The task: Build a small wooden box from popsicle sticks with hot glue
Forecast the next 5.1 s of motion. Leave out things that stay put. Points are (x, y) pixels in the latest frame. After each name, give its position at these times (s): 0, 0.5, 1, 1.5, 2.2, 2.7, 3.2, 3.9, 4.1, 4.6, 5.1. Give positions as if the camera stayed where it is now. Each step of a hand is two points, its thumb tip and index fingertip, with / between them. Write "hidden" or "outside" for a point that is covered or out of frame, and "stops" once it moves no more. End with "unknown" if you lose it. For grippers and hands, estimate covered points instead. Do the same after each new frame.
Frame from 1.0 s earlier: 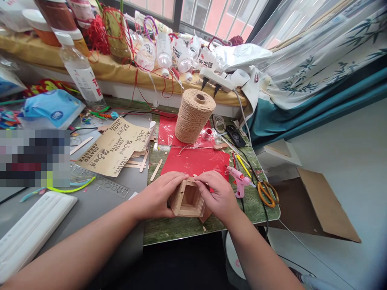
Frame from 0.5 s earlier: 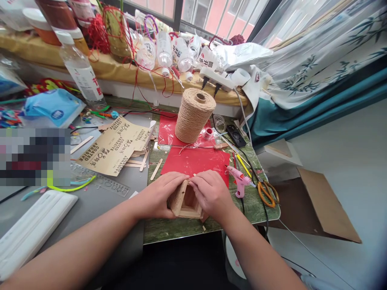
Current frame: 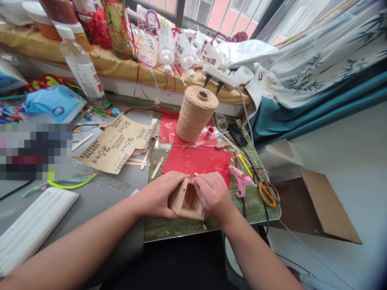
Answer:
small wooden popsicle-stick box: (187, 200) (187, 200) (187, 199) (185, 199) (182, 200) (186, 187) (183, 187) (187, 189) (187, 189) (194, 184) (194, 186)
left hand: (178, 213)/(191, 181) (180, 214)/(191, 182) (180, 213)/(190, 180) (179, 210)/(190, 180) (183, 211)/(192, 180) (178, 203)/(185, 168) (182, 204)/(184, 166) (178, 198)/(180, 168) (177, 199)/(179, 170) (181, 191)/(182, 176) (179, 180)/(178, 180)
right hand: (195, 184)/(192, 185) (196, 184)/(193, 184) (194, 183)/(192, 184) (195, 185)/(194, 185) (193, 193)/(190, 194) (198, 197)/(198, 198) (197, 191)/(193, 186) (215, 184)/(211, 173) (195, 214)/(208, 175) (189, 202)/(216, 175) (187, 203)/(215, 177)

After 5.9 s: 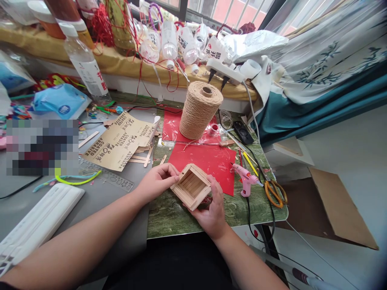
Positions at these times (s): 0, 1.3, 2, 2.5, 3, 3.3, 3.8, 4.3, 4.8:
small wooden popsicle-stick box: (192, 187) (192, 187) (194, 185) (187, 179) (185, 173) (183, 169) (184, 170) (180, 168) (174, 166)
orange-handled scissors: (272, 188) (272, 188) (272, 188) (272, 188) (272, 188) (270, 186) (282, 183) (258, 202) (201, 205)
left hand: (182, 178)/(174, 179) (182, 177)/(176, 179) (182, 183)/(181, 175) (183, 194)/(182, 160) unknown
right hand: (186, 205)/(213, 184) (188, 202)/(213, 183) (189, 201)/(215, 178) (204, 210)/(218, 176) (282, 189)/(279, 186) (274, 195)/(273, 188) (279, 192)/(281, 189) (248, 208)/(249, 206) (194, 218)/(202, 210)

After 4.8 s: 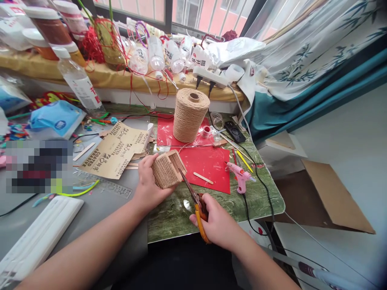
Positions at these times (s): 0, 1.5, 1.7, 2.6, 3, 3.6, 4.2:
right hand: (191, 218)/(198, 210) (190, 216)/(195, 208) (189, 214)/(195, 208) (197, 214)/(202, 211) (198, 212)/(203, 212) (198, 211)/(201, 211) (201, 208)/(204, 209)

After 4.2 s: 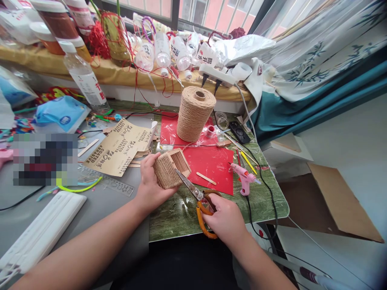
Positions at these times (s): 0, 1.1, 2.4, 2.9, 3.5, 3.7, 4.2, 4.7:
small wooden popsicle-stick box: (172, 168) (172, 169) (173, 170) (173, 170) (173, 171) (173, 171) (178, 171) (179, 174)
orange-handled scissors: (200, 199) (200, 200) (193, 194) (193, 193) (195, 194) (193, 197) (207, 191) (208, 193)
left hand: (178, 182)/(160, 154) (179, 183)/(161, 155) (177, 185)/(162, 156) (177, 184)/(163, 156) (179, 185)/(164, 155) (179, 185)/(163, 156) (181, 187)/(168, 157) (182, 192)/(171, 155)
right hand: (204, 209)/(207, 210) (192, 213)/(201, 203) (184, 205)/(198, 204) (185, 203)/(199, 204) (187, 201)/(197, 205) (183, 206)/(195, 210) (197, 203)/(204, 203) (202, 209)/(213, 196)

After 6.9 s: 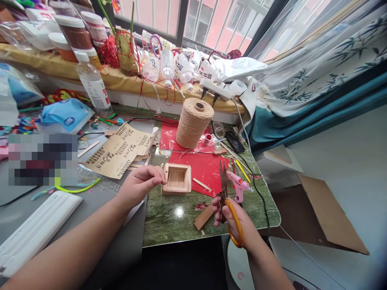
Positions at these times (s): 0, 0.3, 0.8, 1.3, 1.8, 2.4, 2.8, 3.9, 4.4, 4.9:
small wooden popsicle-stick box: (177, 179) (177, 179) (175, 181) (174, 188) stops
orange-handled scissors: (226, 200) (221, 201) (206, 189) (207, 186) (208, 182) (206, 180) (206, 180) (205, 195) stops
left hand: (160, 180)/(159, 183) (168, 175)/(167, 165) (176, 196)/(178, 165) (172, 202)/(180, 176) (172, 203)/(179, 176) (173, 202)/(179, 177) (171, 203)/(179, 176) (172, 193)/(176, 180) (171, 191)/(169, 188) (167, 181)/(168, 180)
right hand: (222, 206)/(214, 205) (212, 206)/(218, 206) (205, 198)/(211, 191) (211, 192)/(215, 190) (211, 189)/(214, 182) (213, 187)/(216, 182) (213, 185)/(216, 182) (213, 199)/(216, 200) (210, 201)/(212, 200) (210, 201)/(213, 200)

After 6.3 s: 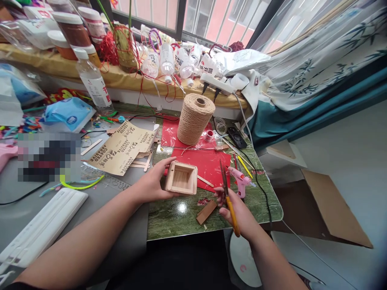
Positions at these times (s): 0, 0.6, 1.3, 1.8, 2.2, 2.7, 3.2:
orange-handled scissors: (227, 196) (222, 191) (199, 193) (201, 196) (202, 196) (175, 159) (136, 146)
left hand: (177, 194)/(176, 158) (177, 195)/(184, 189) (178, 195)/(184, 195) (178, 194)/(182, 194) (178, 193)/(181, 194) (160, 163)/(162, 167) (154, 157)/(152, 162)
right hand: (218, 208)/(215, 192) (220, 207)/(194, 194) (190, 215)/(181, 202) (195, 227)/(190, 197) unknown

